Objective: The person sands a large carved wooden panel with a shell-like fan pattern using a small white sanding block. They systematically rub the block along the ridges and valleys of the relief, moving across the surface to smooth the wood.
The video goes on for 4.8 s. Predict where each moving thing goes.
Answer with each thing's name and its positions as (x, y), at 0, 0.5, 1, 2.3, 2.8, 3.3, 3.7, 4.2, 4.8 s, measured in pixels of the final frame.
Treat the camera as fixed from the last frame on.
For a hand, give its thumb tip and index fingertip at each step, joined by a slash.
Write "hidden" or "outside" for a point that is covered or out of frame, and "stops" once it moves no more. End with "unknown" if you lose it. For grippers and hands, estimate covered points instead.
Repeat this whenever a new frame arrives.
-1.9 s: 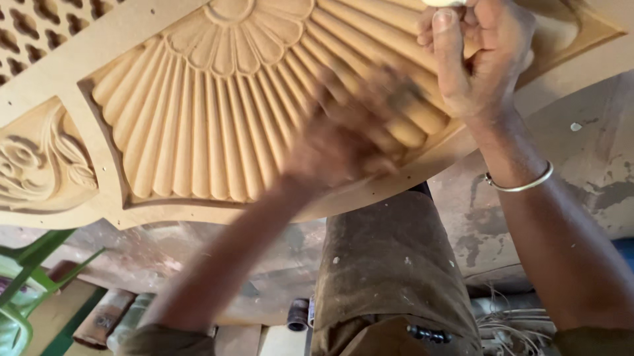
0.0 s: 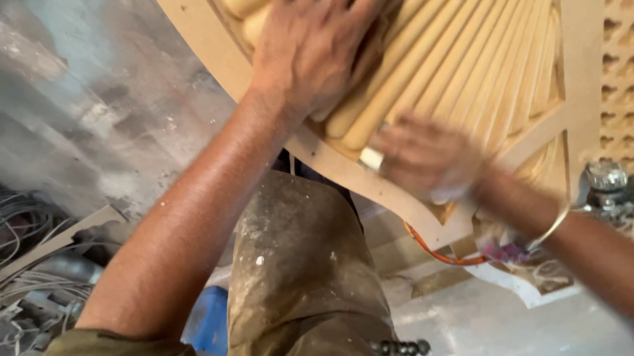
small folded sanding pad: (378, 148) (411, 94) (396, 124) (388, 134) (399, 119) (389, 145) (407, 83) (402, 114) (469, 19)
right hand: (378, 148)/(369, 147) (422, 104)/(418, 95) (419, 106)/(408, 100) (392, 156)/(391, 159) (399, 138)/(397, 129) (391, 133)/(379, 130) (420, 82)/(412, 74) (416, 107)/(400, 102) (480, 80)/(471, 57)

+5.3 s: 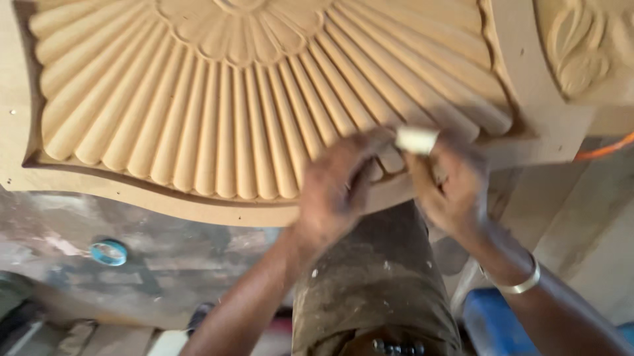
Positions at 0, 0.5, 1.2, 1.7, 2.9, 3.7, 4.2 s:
small folded sanding pad: (394, 140) (352, 104) (363, 123) (378, 127) hidden (433, 84) (409, 77)
left hand: (386, 150)/(387, 115) (364, 139)/(370, 125) (367, 144)/(384, 135) (365, 156)/(377, 160) (408, 160)/(407, 154) (387, 123)/(384, 66) (379, 116)/(381, 65)
right hand: (415, 145)/(414, 128) (448, 81)/(453, 66) (483, 76)/(471, 80) (495, 69)/(479, 80) (499, 85)/(486, 69) (432, 79)/(441, 73) (413, 93)/(416, 82)

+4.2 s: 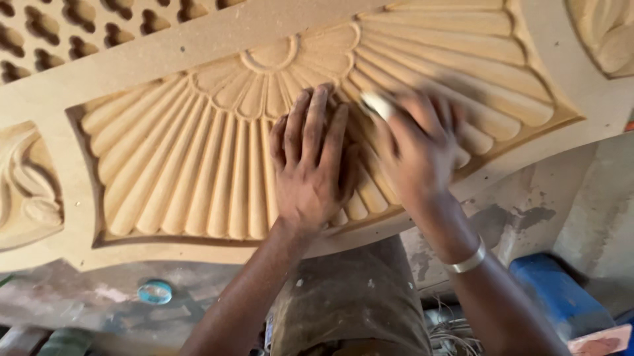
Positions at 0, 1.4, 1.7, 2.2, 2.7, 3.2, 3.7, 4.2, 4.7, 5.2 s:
small folded sanding pad: (372, 107) (404, 133) (412, 135) (388, 109) (397, 93) (397, 131) (369, 109) (376, 117) (439, 194) (339, 132)
left hand: (355, 149)/(342, 106) (359, 159)/(336, 109) (376, 141)/(366, 84) (353, 140)/(335, 100) (347, 134)/(332, 95) (343, 133)/(319, 90) (346, 132)/(318, 89) (310, 127)/(301, 88) (328, 125)/(307, 88) (420, 249)/(407, 227)
right hand: (382, 119)/(380, 110) (413, 149)/(416, 139) (412, 144)/(420, 131) (383, 113)/(389, 104) (373, 93)/(379, 87) (375, 114)/(380, 107) (369, 110)/(377, 104) (376, 122)/(380, 106) (444, 195)/(443, 183) (364, 141)/(352, 142)

